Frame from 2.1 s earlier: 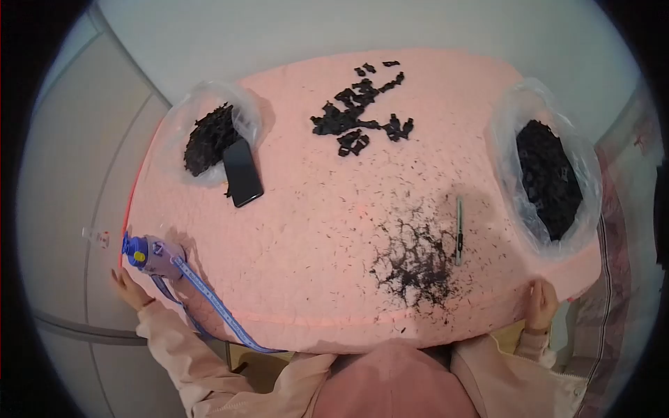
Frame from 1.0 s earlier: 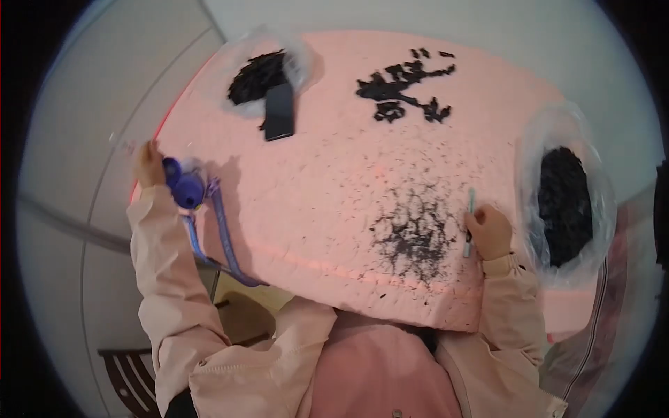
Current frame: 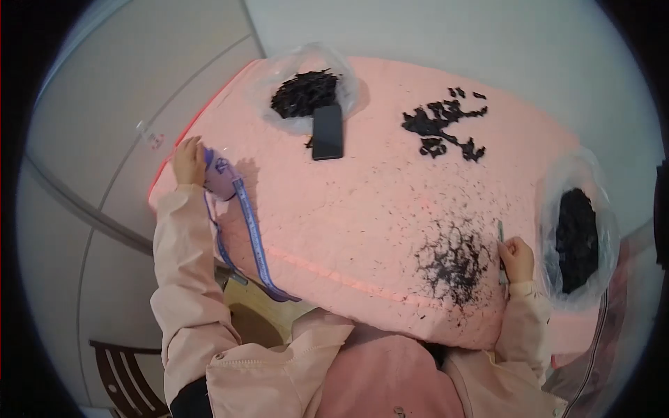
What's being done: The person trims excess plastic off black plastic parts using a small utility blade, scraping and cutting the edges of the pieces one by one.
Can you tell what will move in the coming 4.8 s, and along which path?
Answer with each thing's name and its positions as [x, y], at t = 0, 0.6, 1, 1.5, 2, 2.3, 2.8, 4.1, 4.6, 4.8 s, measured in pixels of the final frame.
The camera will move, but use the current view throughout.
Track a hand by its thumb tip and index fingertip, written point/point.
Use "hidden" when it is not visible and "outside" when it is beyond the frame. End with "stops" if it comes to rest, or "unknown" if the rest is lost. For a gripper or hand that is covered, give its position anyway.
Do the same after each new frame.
slim utility knife: [502, 252] [510, 249] [522, 232] [520, 225] [501, 221] [502, 222] [482, 231] [498, 225] [506, 228] [503, 230]
black plastic buckle part: hidden hidden [442, 146] [467, 206] [486, 230] [482, 221] [476, 213] [476, 223] [493, 232] [492, 231]
left hand: [200, 145]/[199, 139] [347, 123]/[347, 112] [442, 154]/[435, 147] [459, 201]/[462, 211] [482, 234]/[484, 244] [472, 224]/[475, 240] [468, 219]/[469, 234] [474, 238]/[469, 241] [486, 241]/[486, 231] [484, 242]/[486, 230]
right hand: [502, 246]/[507, 249] [512, 242]/[513, 249] [523, 236]/[522, 235] [515, 232]/[514, 223] [492, 229]/[487, 230] [499, 230]/[494, 229] [485, 239]/[488, 228] [498, 236]/[497, 225] stops

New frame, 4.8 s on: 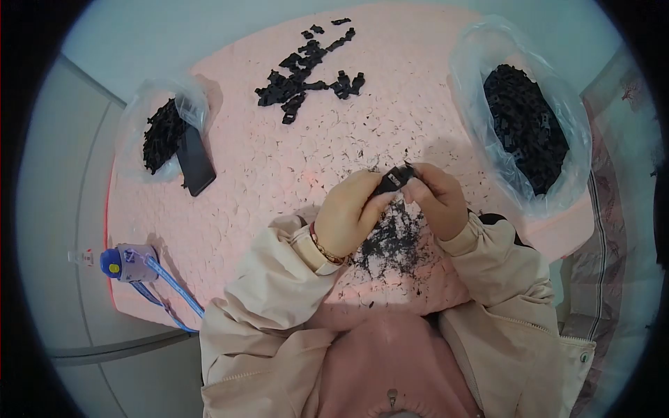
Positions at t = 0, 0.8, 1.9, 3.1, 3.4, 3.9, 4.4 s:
slim utility knife: [411, 170] [420, 186] [439, 220] [436, 224] [446, 205] [433, 225] [435, 228]
black plastic buckle part: [394, 180] [366, 169] [382, 178] stops
left hand: [388, 200]/[385, 182] [351, 169]/[378, 200] [367, 183]/[389, 214] [375, 194]/[392, 218] [368, 187]/[387, 212] [373, 191]/[392, 211] [378, 195]/[390, 215]
right hand: [411, 184]/[400, 173] [423, 173]/[409, 153] [418, 197]/[412, 194] [408, 200]/[407, 199] [420, 196]/[417, 173] [409, 214]/[406, 195] [407, 217]/[405, 200]

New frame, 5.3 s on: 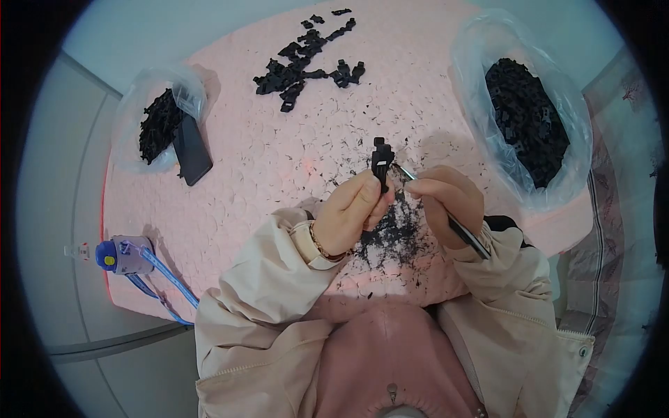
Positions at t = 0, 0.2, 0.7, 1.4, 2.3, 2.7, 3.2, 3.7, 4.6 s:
slim utility knife: [447, 214] [443, 215] [443, 210] [454, 181] [448, 183] [449, 185] [441, 188] [449, 176] [443, 216]
black plastic buckle part: [382, 163] [383, 164] [383, 165] [382, 166] [410, 186] [400, 190] [395, 188] [401, 175] [390, 169]
right hand: [431, 189]/[417, 183] [428, 188]/[413, 184] [422, 188]/[413, 182] [439, 167]/[421, 157] [420, 174]/[413, 167] [418, 173]/[415, 177] [407, 181]/[410, 182] [425, 160]/[414, 157] [420, 207]/[416, 190]

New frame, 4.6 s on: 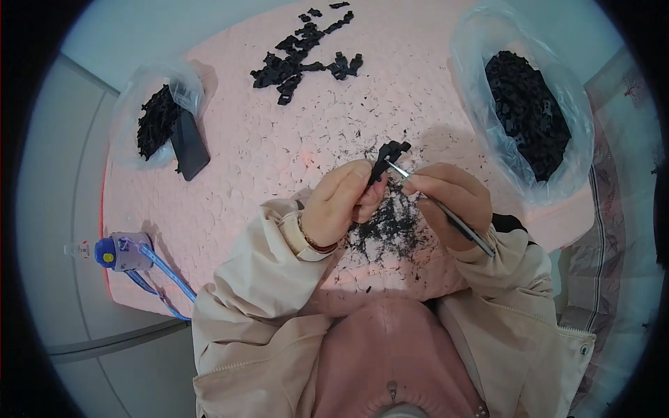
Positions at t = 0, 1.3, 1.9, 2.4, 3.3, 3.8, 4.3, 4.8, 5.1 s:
slim utility knife: [442, 208] [444, 207] [443, 209] [460, 190] [449, 175] [449, 165] [427, 149] [418, 155] [415, 157]
black plastic buckle part: [387, 160] [387, 161] [387, 159] [379, 157] [398, 180] [395, 168] [386, 160] [392, 164] [391, 165]
left hand: [362, 164]/[379, 190] [363, 164]/[380, 190] [365, 164]/[382, 190] [354, 155]/[373, 191] [376, 173]/[394, 213] [367, 164]/[369, 201] [357, 157]/[361, 197] [369, 170]/[366, 202] [368, 171]/[368, 203]
right hand: [418, 199]/[414, 180] [419, 193]/[416, 180] [421, 192]/[417, 179] [439, 173]/[438, 160] [425, 174]/[419, 151] [430, 162]/[423, 134] [438, 163]/[425, 144] [429, 166]/[421, 149] [427, 169]/[418, 150]

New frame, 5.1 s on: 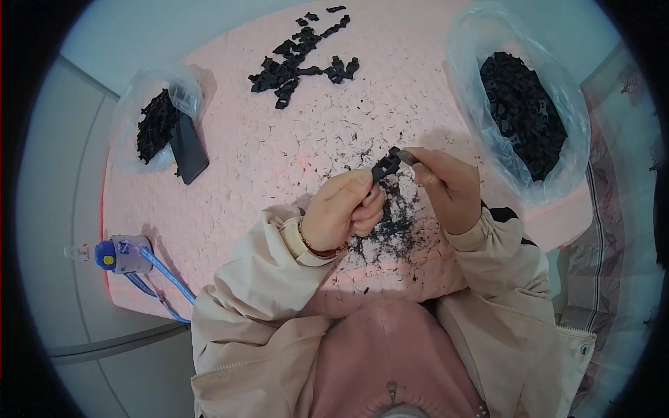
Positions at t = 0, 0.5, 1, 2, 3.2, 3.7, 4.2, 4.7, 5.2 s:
slim utility knife: [410, 159] [410, 155] [408, 158] [413, 158] [408, 158] [413, 153] [404, 164] [405, 164] [414, 144]
left hand: [363, 172]/[363, 204] [365, 170]/[363, 201] [364, 169]/[363, 203] [361, 163]/[349, 200] [359, 161]/[354, 197] [376, 185]/[366, 204] [383, 192]/[368, 201] [386, 196]/[376, 196] [383, 193]/[374, 205]
right hand: [422, 170]/[412, 152] [420, 165]/[413, 150] [418, 169]/[411, 154] [429, 162]/[419, 148] [421, 167]/[416, 158] [424, 163]/[419, 148] [416, 172]/[414, 154] [415, 173]/[413, 154] [421, 152]/[420, 138]

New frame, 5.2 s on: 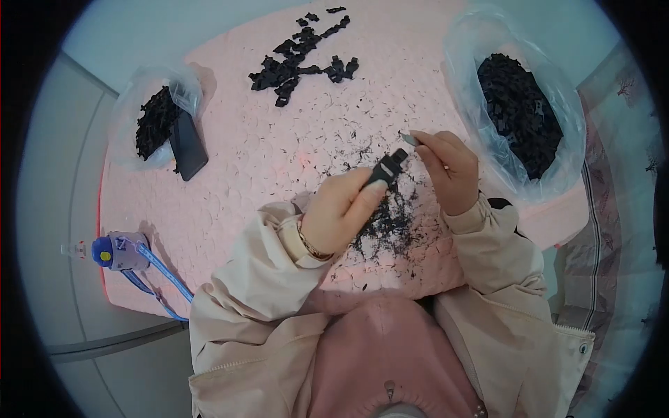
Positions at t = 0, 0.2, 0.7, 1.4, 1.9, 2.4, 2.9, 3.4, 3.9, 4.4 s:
slim utility knife: [413, 141] [418, 147] [406, 158] [430, 152] [432, 157] [437, 154] [431, 158] [435, 157] [415, 165] [394, 173]
black plastic buckle part: [386, 170] [379, 164] [382, 167] [385, 167] [396, 177] [400, 177] [395, 174] [398, 176] [392, 153] [388, 151]
left hand: [382, 188]/[374, 200] [377, 180]/[373, 196] [381, 185]/[369, 192] [378, 180]/[380, 200] [389, 190]/[386, 198] [372, 169]/[390, 199] [369, 165]/[385, 198] [376, 173]/[393, 195] [379, 178]/[393, 181] [378, 181]/[381, 175]
right hand: [419, 149]/[418, 135] [423, 156]/[423, 139] [419, 168]/[416, 149] [416, 153]/[412, 137] [415, 165]/[403, 161] [423, 156]/[407, 160] [415, 164]/[403, 162] [417, 163]/[403, 155] [427, 160]/[416, 147] [406, 181]/[403, 166]

